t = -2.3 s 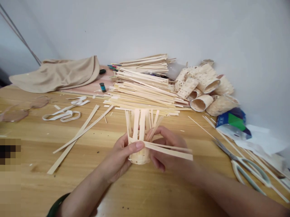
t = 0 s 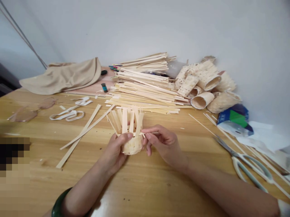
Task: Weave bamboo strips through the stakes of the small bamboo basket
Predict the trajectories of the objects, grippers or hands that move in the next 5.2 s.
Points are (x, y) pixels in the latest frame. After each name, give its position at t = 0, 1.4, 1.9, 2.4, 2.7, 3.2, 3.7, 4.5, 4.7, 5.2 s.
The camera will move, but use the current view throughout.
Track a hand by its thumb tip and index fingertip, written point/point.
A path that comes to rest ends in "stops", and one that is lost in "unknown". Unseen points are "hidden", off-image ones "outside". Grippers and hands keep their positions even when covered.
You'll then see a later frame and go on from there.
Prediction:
small woven bamboo basket: (132, 137) (90, 212) outside outside outside outside outside outside outside (121, 184)
white-handled scissors: (238, 158) (243, 167) (249, 166) (254, 166) (235, 216) outside outside (204, 149) stops
flat bamboo weaving strip: (144, 134) (89, 184) (94, 191) (110, 191) (119, 202) (143, 208) outside (102, 198) (99, 205) (127, 172)
left hand: (138, 134)/(140, 132) (83, 194)/(100, 177) (86, 196)/(106, 197) outside/(100, 197) outside/(105, 201) outside/(129, 201) outside/(140, 205) (94, 196)/(109, 190) (89, 199)/(110, 191) (120, 170)/(129, 162)
right hand: (146, 135)/(141, 135) (238, 163)/(235, 166) unknown

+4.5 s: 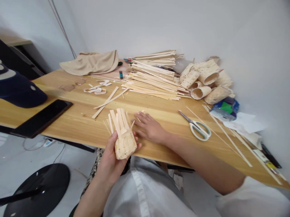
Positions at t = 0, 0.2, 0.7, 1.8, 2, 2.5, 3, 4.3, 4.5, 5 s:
small woven bamboo basket: (124, 140) (123, 141) (137, 122) (149, 102) (149, 102) (147, 103) (147, 105) stops
flat bamboo weaving strip: (124, 131) (123, 132) (141, 117) hidden hidden hidden hidden hidden hidden hidden
left hand: (120, 128)/(128, 128) (118, 127)/(129, 128) (137, 113)/(142, 114) (150, 102)/(150, 103) (149, 101)/(147, 101) (150, 100)/(147, 105) (149, 101)/(147, 106) (150, 105)/(147, 107) (148, 104)/(148, 106) (153, 105)/(148, 108)
right hand: (136, 133)/(133, 120) (168, 163)/(163, 161) (145, 119)/(144, 114) (152, 104)/(152, 104) (152, 105)/(151, 103) (149, 107)/(149, 104) (148, 108)/(151, 106) (150, 111)/(151, 108) stops

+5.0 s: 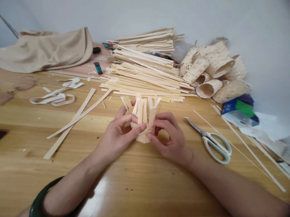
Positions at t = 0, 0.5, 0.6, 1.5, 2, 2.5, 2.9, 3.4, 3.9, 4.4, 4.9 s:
small woven bamboo basket: (144, 125) (145, 124) (145, 123) (144, 123) (143, 118) (143, 118) (145, 117) (141, 121) (138, 120) (138, 120) (138, 114)
left hand: (152, 126)/(144, 131) (149, 125)/(145, 129) (148, 123)/(144, 128) (148, 130)/(147, 129) (148, 128)/(142, 114) (146, 126)/(144, 119) (144, 129)/(151, 123) (143, 113)/(149, 115) (143, 113)/(145, 110) (141, 116)/(142, 108) (136, 107)/(142, 107)
right hand: (148, 134)/(149, 130) (150, 128)/(152, 129) (153, 126)/(155, 122) (150, 128)/(152, 122) (149, 125)/(153, 119) (150, 124)/(149, 118) (152, 124)/(153, 122) (154, 122)/(155, 116) (141, 137)/(144, 114) (143, 136)/(145, 116) (145, 132)/(154, 105)

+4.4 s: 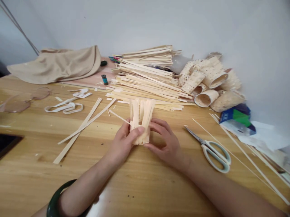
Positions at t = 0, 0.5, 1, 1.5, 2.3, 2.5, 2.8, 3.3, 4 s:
small woven bamboo basket: (140, 128) (140, 123) (140, 128) (144, 128) (144, 131) (140, 127) (147, 133) (148, 133) (152, 147)
left hand: (143, 125)/(144, 117) (139, 116)/(144, 116) (136, 121)/(142, 119) (146, 122)/(144, 116) (149, 127)/(143, 120) (146, 124)/(140, 117) (152, 131)/(149, 119) (147, 123)/(150, 120) (147, 129)/(164, 137)
right hand: (144, 144)/(146, 125) (146, 139)/(155, 114) (145, 143)/(148, 124) (151, 133)/(158, 117) (150, 133)/(169, 107) (148, 136)/(162, 108) (150, 130)/(147, 124) (153, 132)/(146, 125) (164, 138)/(146, 135)

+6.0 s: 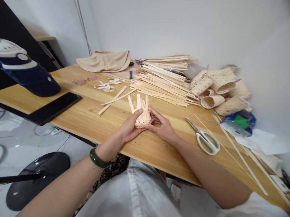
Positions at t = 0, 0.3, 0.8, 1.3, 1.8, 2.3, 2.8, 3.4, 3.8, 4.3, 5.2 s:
small woven bamboo basket: (143, 115) (143, 112) (142, 114) (143, 114) (143, 114) (143, 115) (144, 115) (141, 114) (143, 111) (138, 110) (147, 111)
left hand: (142, 110)/(150, 112) (141, 107)/(149, 109) (146, 112)/(151, 113) (150, 117)/(152, 114) (141, 107)/(150, 109) (141, 108)/(149, 111) (141, 110)/(148, 110) (138, 110)/(147, 109) (135, 107)/(150, 110) (134, 110)/(148, 110) (140, 108)/(151, 107)
right hand: (143, 127)/(145, 108) (144, 121)/(148, 105) (143, 124)/(143, 114) (144, 124)/(144, 113) (147, 125)/(146, 106) (146, 127)/(145, 111) (148, 126)/(146, 111) (148, 126)/(145, 111) (148, 123)/(147, 106) (151, 121)/(151, 110) (148, 120)/(150, 104)

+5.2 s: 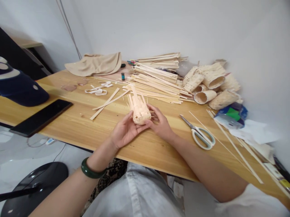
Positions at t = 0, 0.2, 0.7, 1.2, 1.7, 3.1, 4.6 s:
small woven bamboo basket: (140, 112) (139, 113) (140, 115) (137, 114) (142, 115) (137, 114) (130, 95)
left hand: (134, 110)/(144, 108) (132, 109)/(141, 106) (131, 110)/(146, 111) (127, 108)/(145, 111) (133, 110)/(146, 110) (131, 109)/(142, 110) (135, 100)/(136, 98)
right hand: (142, 121)/(143, 105) (144, 119)/(141, 108) (145, 119)/(141, 114) (151, 113)/(145, 110) (144, 121)/(143, 109) (143, 122)/(142, 113) (158, 98)/(155, 97)

